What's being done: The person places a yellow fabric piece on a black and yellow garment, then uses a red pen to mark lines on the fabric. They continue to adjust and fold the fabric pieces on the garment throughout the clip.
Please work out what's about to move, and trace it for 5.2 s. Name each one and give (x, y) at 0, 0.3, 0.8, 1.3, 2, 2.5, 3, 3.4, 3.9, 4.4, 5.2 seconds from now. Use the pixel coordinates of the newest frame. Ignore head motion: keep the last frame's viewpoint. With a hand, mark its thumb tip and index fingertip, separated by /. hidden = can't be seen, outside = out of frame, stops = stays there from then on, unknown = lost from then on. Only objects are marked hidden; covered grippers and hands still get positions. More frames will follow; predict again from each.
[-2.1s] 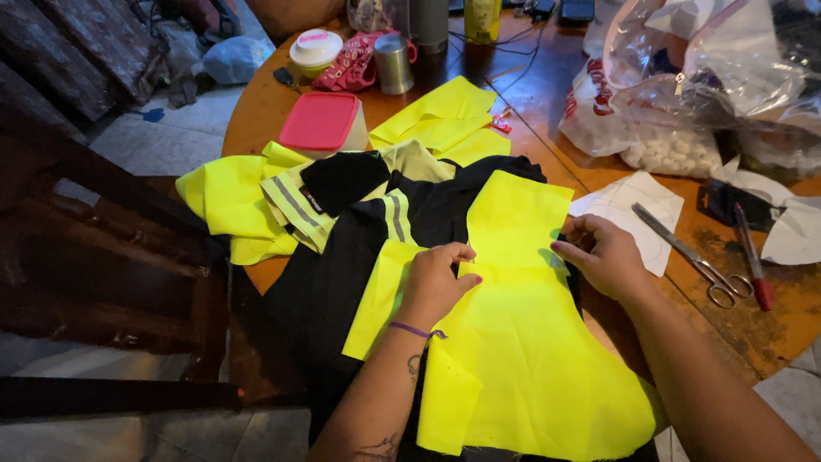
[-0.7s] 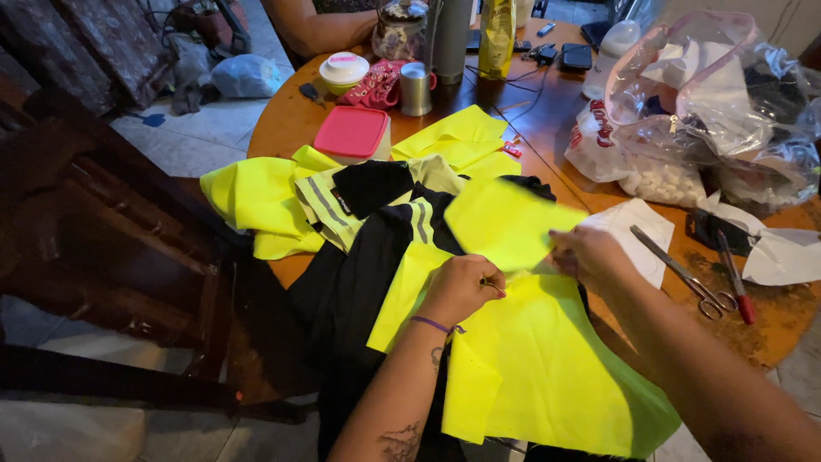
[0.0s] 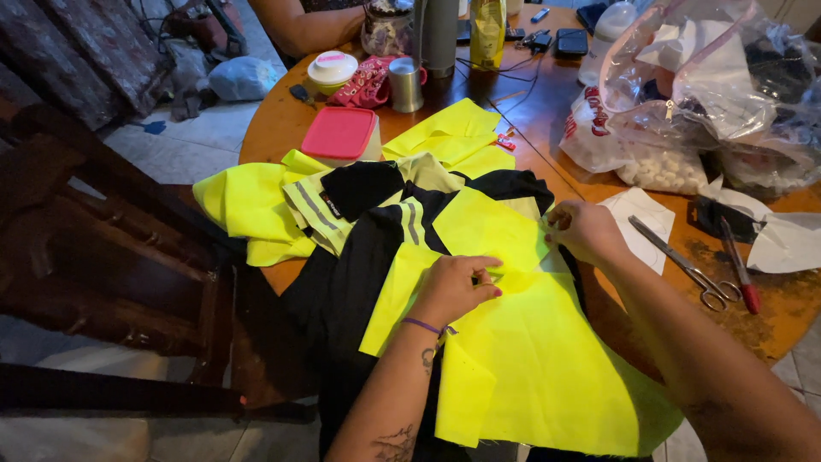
small yellow fabric piece: (493, 230) (495, 227) (497, 228) (501, 228) (517, 234) (516, 233) (514, 234) (515, 232) (514, 229) (511, 228) (521, 222)
left hand: (495, 290)/(497, 255) (495, 278)/(482, 248) (509, 267)/(491, 259) (475, 236)/(474, 258) (482, 259)/(481, 232) (478, 258)/(478, 230) (473, 254)/(476, 228) (477, 260)/(476, 229) (474, 261)/(480, 242) (474, 259)/(476, 246) (478, 269)/(476, 239)
right hand: (550, 238)/(552, 222) (556, 236)/(562, 231) (553, 240)/(561, 228) (567, 253)/(573, 253) (583, 272)/(590, 277) (565, 297)/(575, 292) (567, 299)/(571, 292) (570, 323)/(579, 332) (555, 284)/(561, 283) (565, 272)/(567, 265) (571, 271)/(579, 275)

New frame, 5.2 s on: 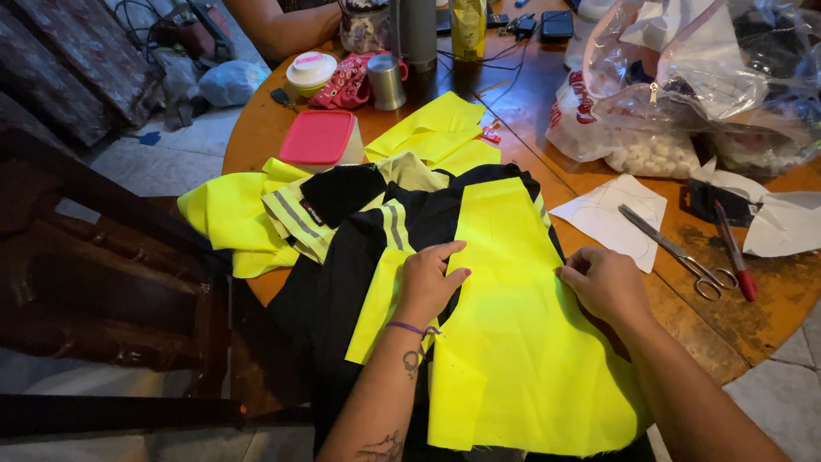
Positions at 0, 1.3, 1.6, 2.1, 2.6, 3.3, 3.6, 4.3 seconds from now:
small yellow fabric piece: (503, 225) (501, 227) (499, 226) (497, 223) (502, 223) (472, 260) stops
large flared yellow fabric piece: (529, 358) (528, 359) (529, 354) (528, 351) (530, 351) (513, 366) (502, 368) (503, 354)
left hand: (464, 273)/(460, 242) (470, 279)/(469, 269) (471, 269)/(466, 274) (468, 272)/(463, 277) (469, 277)/(460, 269) (472, 421)/(449, 357) (432, 414)/(427, 396) (407, 399)/(408, 403)
right hand: (561, 269)/(570, 273) (560, 278)/(564, 271) (557, 270)/(561, 266) (554, 267)/(561, 267) (556, 268)/(564, 265) (567, 445)/(569, 376) (576, 418)/(557, 393) (600, 397)/(588, 386)

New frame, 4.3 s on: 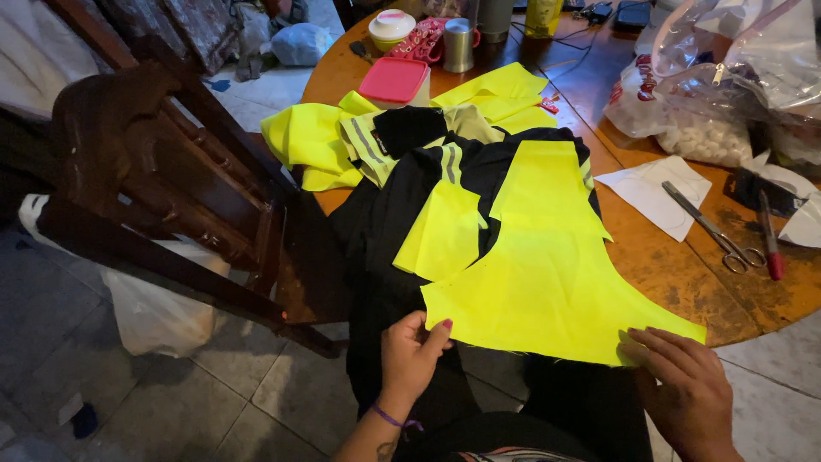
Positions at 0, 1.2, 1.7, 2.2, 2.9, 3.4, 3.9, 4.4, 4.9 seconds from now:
large flared yellow fabric piece: (549, 295) (553, 297) (547, 302) (546, 300) (544, 294) (546, 284) (563, 248) (548, 258) (542, 273)
left hand: (450, 323)/(449, 329) (525, 378)/(516, 305) (551, 329)/(538, 265) (546, 334)/(526, 273) (515, 358)/(530, 305) (527, 322)/(542, 295) (516, 260)/(541, 225) (475, 286)/(470, 256) (475, 297)/(474, 266)
right hand: (632, 358)/(623, 346) (570, 378)/(583, 317) (535, 335)/(548, 265) (536, 328)/(562, 269) (546, 346)/(563, 272) (558, 345)/(564, 296) (591, 288)/(605, 233) (597, 272)/(616, 225) (592, 290)/(610, 254)

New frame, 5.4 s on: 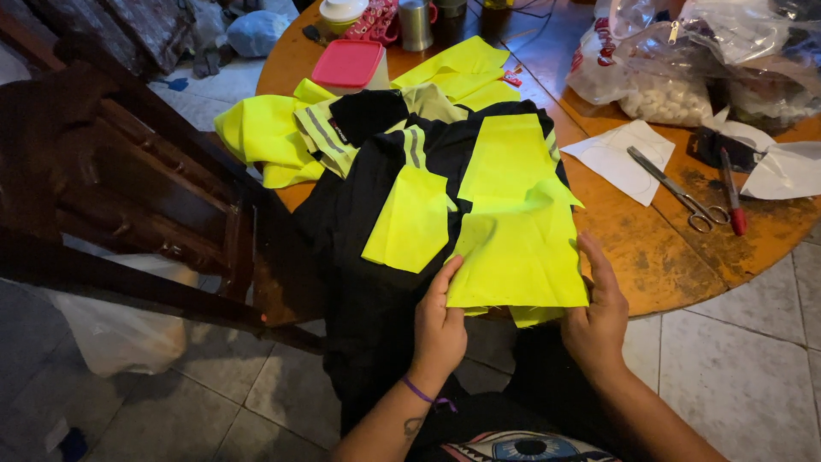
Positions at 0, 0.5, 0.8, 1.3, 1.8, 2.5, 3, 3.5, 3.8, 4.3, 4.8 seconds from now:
large flared yellow fabric piece: (520, 259) (513, 267) (515, 271) (513, 274) (513, 276) (516, 279) (515, 275) (520, 276) (516, 272) (518, 271) (507, 267)
left hand: (454, 295)/(459, 257) (451, 324)/(441, 277) (454, 333)/(452, 297) (466, 336)/(465, 339) (483, 350)/(468, 338) (454, 264)/(450, 255) (448, 262)/(445, 255) (495, 298)/(487, 267) (542, 374)/(540, 297) (512, 344)/(536, 297) (539, 327)/(569, 292)
right hand: (570, 276)/(583, 238) (561, 333)/(569, 286) (553, 343)/(558, 309) (559, 341)/(549, 315) (557, 339)/(546, 313) (564, 340)/(549, 313) (559, 350)/(560, 305) (556, 349)/(562, 306) (555, 354)/(561, 307) (559, 352)/(570, 305) (557, 347)/(570, 278)

